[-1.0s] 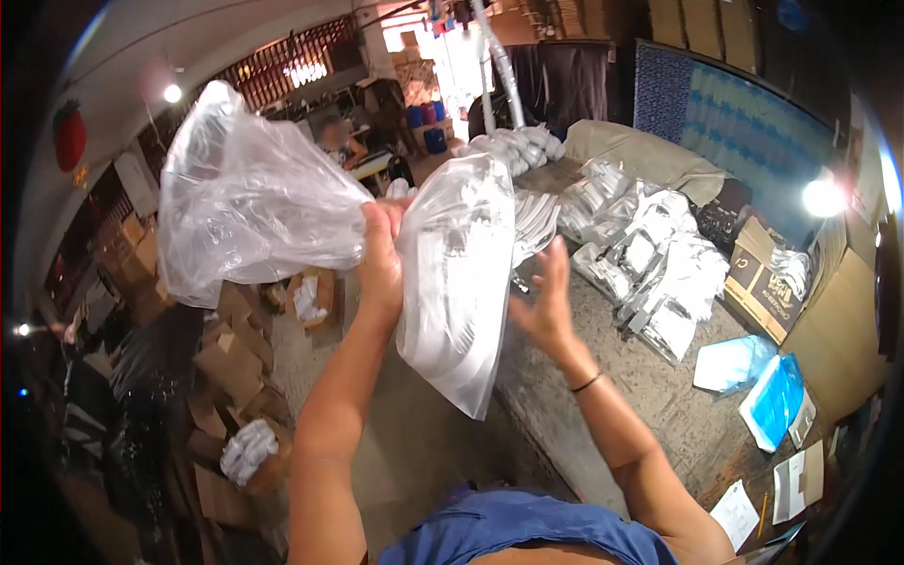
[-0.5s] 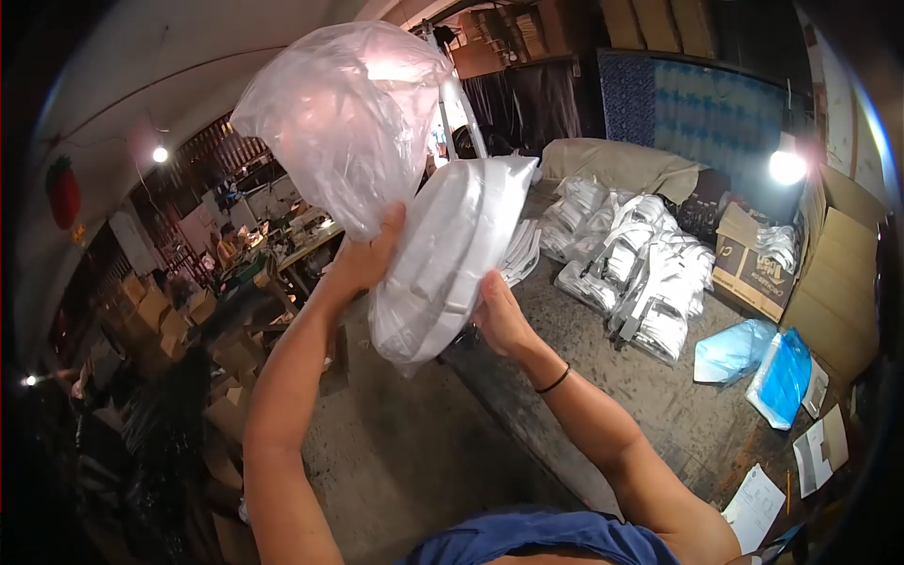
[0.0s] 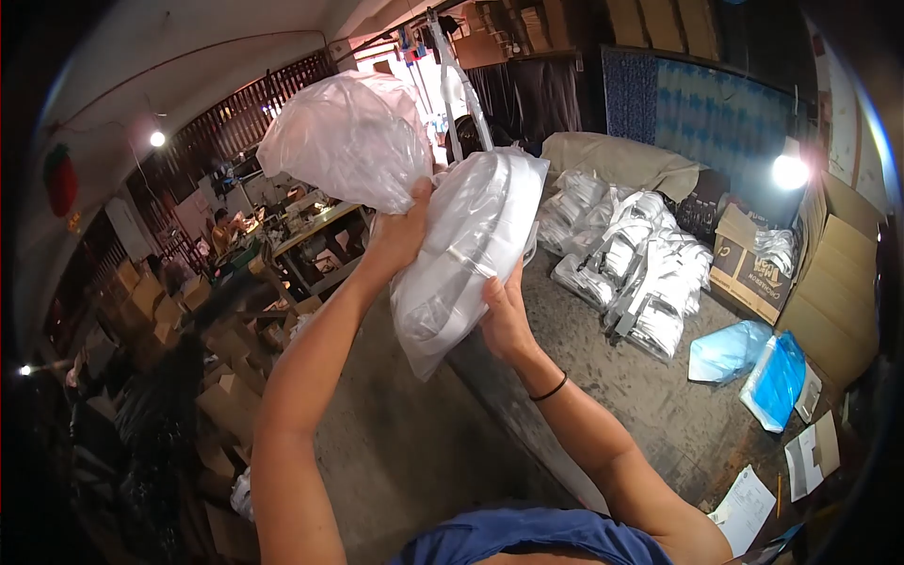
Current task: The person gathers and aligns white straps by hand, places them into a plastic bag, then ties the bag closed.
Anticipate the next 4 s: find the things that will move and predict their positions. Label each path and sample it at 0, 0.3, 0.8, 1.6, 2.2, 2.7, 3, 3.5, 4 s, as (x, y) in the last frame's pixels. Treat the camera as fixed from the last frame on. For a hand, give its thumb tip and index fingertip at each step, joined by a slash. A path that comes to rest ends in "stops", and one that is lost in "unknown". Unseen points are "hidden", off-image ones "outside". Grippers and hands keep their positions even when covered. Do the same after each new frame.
clear plastic bag of white straps: (466, 251) (477, 303) (431, 405) (421, 350) (451, 353) (448, 400) (510, 295) (488, 426) (554, 434)
left hand: (423, 186)/(412, 193) (453, 235)/(443, 222) (436, 306)/(448, 308) (434, 291)/(446, 297) (459, 309)/(467, 312) (472, 353)/(470, 350) (503, 295)/(506, 293) (514, 392)/(520, 389) (558, 405)/(560, 405)
right hand: (493, 276)/(503, 239) (525, 296)/(498, 306) (510, 348)/(504, 339) (431, 271)/(427, 250) (471, 235)/(453, 214) (520, 351)/(529, 341) (505, 364)/(497, 385) (542, 394)/(536, 388) (569, 418)/(573, 415)

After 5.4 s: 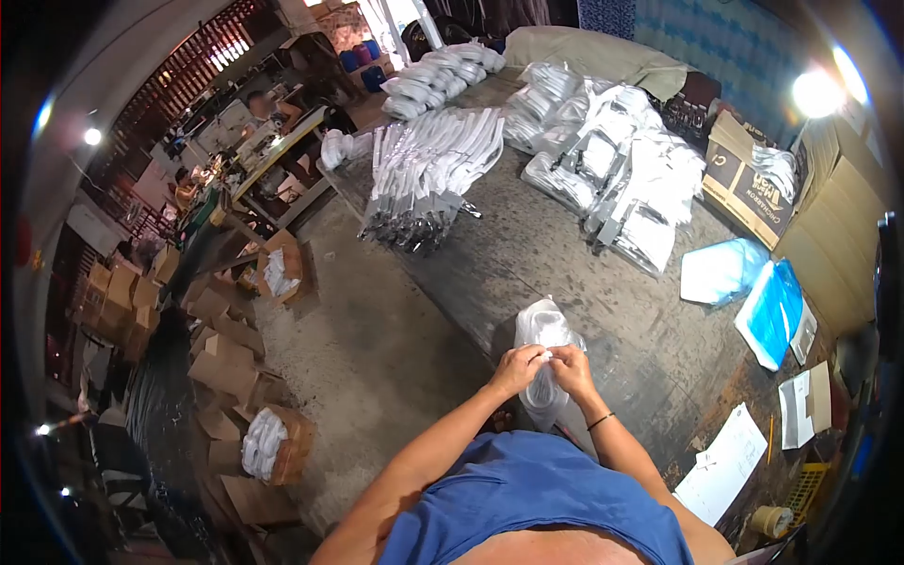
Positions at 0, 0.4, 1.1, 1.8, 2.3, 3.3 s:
clear plastic bag of white straps: (548, 364) (543, 364) (587, 349) (589, 358) (490, 384) (328, 308)
left hand: (546, 357)/(544, 350) (541, 348)/(544, 350) (496, 549)/(515, 524) (574, 501)/(551, 521) (451, 316)/(445, 297) (278, 306)/(291, 301)
right hand: (551, 359)/(549, 350) (548, 358)/(550, 350) (541, 416)/(577, 398) (535, 481)/(570, 428) (543, 488)/(547, 350) (368, 291)/(379, 279)

